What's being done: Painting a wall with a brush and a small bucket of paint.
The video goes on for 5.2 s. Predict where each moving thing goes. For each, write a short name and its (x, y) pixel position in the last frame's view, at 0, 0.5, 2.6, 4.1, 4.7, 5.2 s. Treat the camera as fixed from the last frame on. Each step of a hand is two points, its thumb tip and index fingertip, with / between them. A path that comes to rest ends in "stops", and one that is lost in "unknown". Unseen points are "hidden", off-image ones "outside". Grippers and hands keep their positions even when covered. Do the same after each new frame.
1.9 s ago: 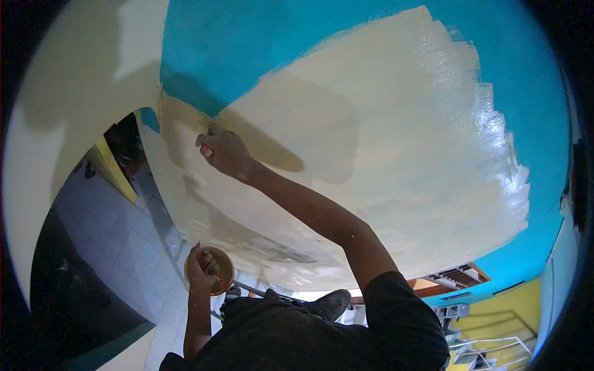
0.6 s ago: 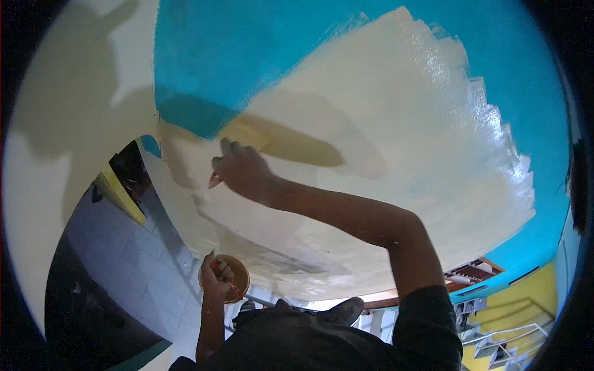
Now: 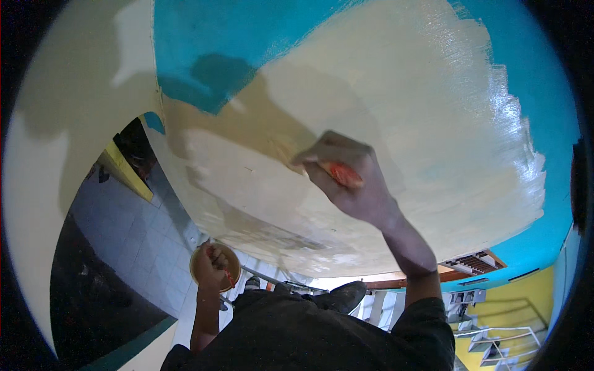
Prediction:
wide paintbrush with red-tipped handle: (311, 165) (280, 262) hidden (316, 254) (317, 250) (325, 250)
small paint bucket with red handle: (215, 267) (251, 254) (298, 245) (307, 251) stops
left hand: (207, 241)/(211, 251) (239, 232)/(248, 241) (310, 213)/(311, 229) (309, 200)/(316, 226) (305, 191)/(316, 225) (302, 194)/(314, 224)
right hand: (309, 172)/(300, 167) (290, 261)/(285, 261) (279, 249)/(273, 243) (335, 258)/(331, 256) (332, 255)/(327, 253) (337, 254)/(330, 248)

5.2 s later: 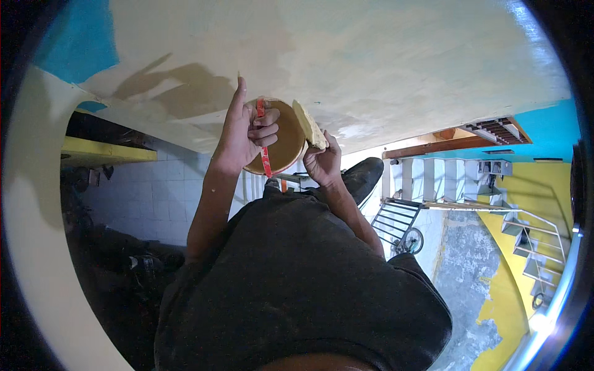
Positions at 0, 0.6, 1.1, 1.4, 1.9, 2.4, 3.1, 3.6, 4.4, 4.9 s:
wide paintbrush with red-tipped handle: (312, 131) (312, 132) (302, 139) (300, 144) (300, 135) (297, 145) (300, 134) (301, 126) (257, 28) (110, 12)
small paint bucket with red handle: (271, 137) (270, 139) (266, 139) (267, 145) (270, 136) (264, 147) (257, 147) (252, 147) (224, 153) (220, 169)
left hand: (240, 80)/(270, 107) (236, 81)/(259, 111) (236, 82)/(258, 109) (238, 87)/(265, 110) (241, 83)/(265, 107) (237, 102)/(254, 123) (237, 97)/(254, 130) (215, 104)/(249, 120) (186, 120)/(214, 130) (184, 142)/(210, 149)
right hand: (328, 131)/(316, 126) (330, 135)/(321, 132) (328, 134)/(322, 136) (328, 135)/(321, 137) (325, 128)/(318, 131) (316, 135)/(312, 140) (315, 124)/(310, 128) (308, 132)/(310, 127) (302, 23)/(297, 22) outside

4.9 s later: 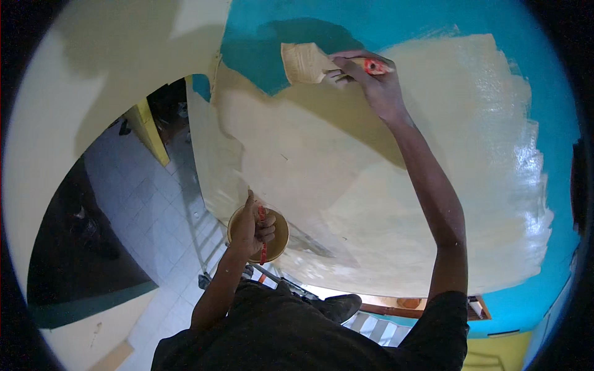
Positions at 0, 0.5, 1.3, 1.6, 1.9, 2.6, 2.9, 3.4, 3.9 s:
wide paintbrush with red-tipped handle: (325, 64) (272, 77) (349, 3) (258, 79) (270, 76) (263, 82) (272, 69) (344, 33) (397, 23)
small paint bucket with red handle: (259, 235) (240, 241) (247, 232) (247, 236) (246, 236) (254, 235) (242, 242) (242, 226) (257, 231)
left hand: (248, 192)/(264, 214) (226, 204)/(241, 224) (237, 197)/(249, 214) (241, 200)/(253, 220) (248, 197)/(251, 223) (255, 197)/(257, 223) (248, 206)/(250, 231) (241, 188)/(247, 207) (260, 195)/(263, 213)
right hand: (343, 63)/(336, 59) (271, 73)/(275, 74) outside (253, 81)/(258, 83) (273, 76)/(281, 77) (257, 82)/(260, 81) (264, 69)/(264, 69) (347, 27)/(343, 23) (393, 19)/(398, 15)

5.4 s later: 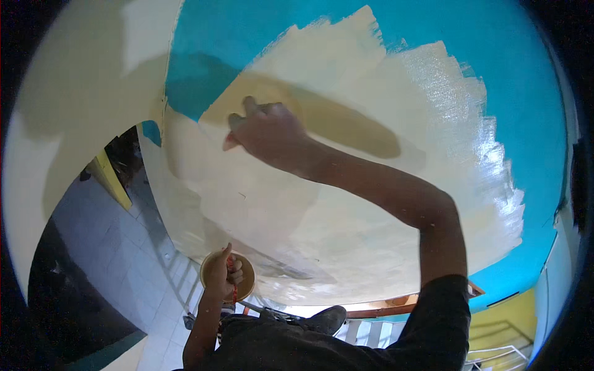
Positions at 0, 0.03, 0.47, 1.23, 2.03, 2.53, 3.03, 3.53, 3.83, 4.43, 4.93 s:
wide paintbrush with red-tipped handle: (238, 133) (231, 132) (304, 80) (293, 87) (366, 68) (244, 139) (419, 44) (237, 103) (354, 29) (178, 141) (211, 151)
small paint bucket with red handle: (228, 276) (227, 277) (221, 284) (227, 275) (220, 266) (214, 269) (206, 275) (202, 263) (203, 269) (205, 271) (199, 293)
left hand: (227, 243)/(230, 258) (227, 245)/(229, 260) (220, 252)/(223, 268) (223, 245)/(225, 258) (213, 237)/(214, 253) (207, 240)/(209, 257) (201, 243)/(205, 259) (193, 239)/(195, 255) (195, 240)/(197, 255) (196, 250)/(196, 270) (199, 265)/(202, 279)
right hand: (237, 135)/(245, 127) (227, 137)/(236, 129) (310, 86)/(304, 79) (295, 93)/(297, 88) (384, 87)/(379, 71) (228, 157)/(234, 151) (413, 53)/(403, 44) (235, 113)/(234, 108) (338, 39)/(337, 34) (174, 157)/(179, 157) (209, 158)/(205, 156)

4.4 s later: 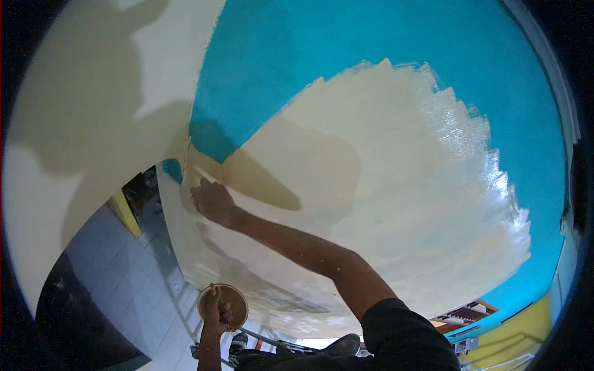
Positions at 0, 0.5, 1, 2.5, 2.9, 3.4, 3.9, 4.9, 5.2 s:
wide paintbrush with red-tipped handle: (198, 184) (233, 196) (268, 125) (414, 102) (234, 205) (357, 262) (287, 329) (283, 335) (297, 331)
small paint bucket with red handle: (224, 308) (218, 328) (215, 322) (239, 325) (245, 322) (250, 328) (271, 324) (294, 325) (298, 329)
left hand: (215, 288)/(215, 307) (218, 301)/(220, 315) (206, 302)/(208, 319) (234, 298)/(233, 311) (245, 298)/(243, 310) (253, 297)/(250, 310) (284, 304)/(280, 311) (319, 313)/(307, 322) (324, 313)/(314, 321)
right hand: (194, 200)/(199, 200) (231, 203)/(227, 201) (265, 129)/(264, 125) (413, 101)/(415, 93) (240, 210)/(242, 208) (352, 269)/(350, 264) (295, 328)/(292, 324) (274, 340)/(269, 331) (286, 338)/(281, 332)

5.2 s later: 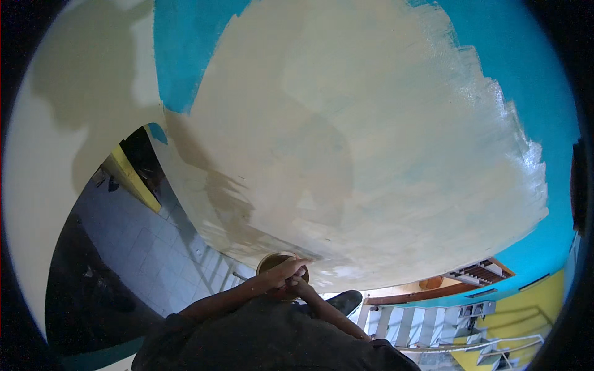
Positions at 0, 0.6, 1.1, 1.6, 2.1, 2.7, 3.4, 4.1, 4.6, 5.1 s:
wide paintbrush with red-tipped handle: (288, 279) (313, 265) (314, 264) (311, 256) (308, 256) (303, 252) (302, 253) (292, 248) (298, 246) (320, 203)
small paint bucket with red handle: (282, 275) (286, 257) (279, 253) (281, 246) (278, 253) (271, 248) (277, 247) (271, 248) (272, 248) (253, 246)
left hand: (309, 258)/(299, 267) (302, 225)/(290, 241) (294, 214)/(290, 231) (294, 211)/(290, 227) (288, 207)/(280, 229) (279, 202)/(276, 224) (276, 201)/(280, 222) (271, 200)/(274, 221) (268, 198)/(270, 220) (239, 195)/(247, 218)
right hand: (283, 287)/(279, 282) (329, 266)/(324, 267) (336, 264)/(331, 266) (332, 254)/(326, 257) (331, 254)/(326, 257) (314, 249)/(320, 253) (312, 249)/(314, 255) (299, 254)/(301, 245) (310, 249)/(306, 246) (338, 206)/(332, 204)

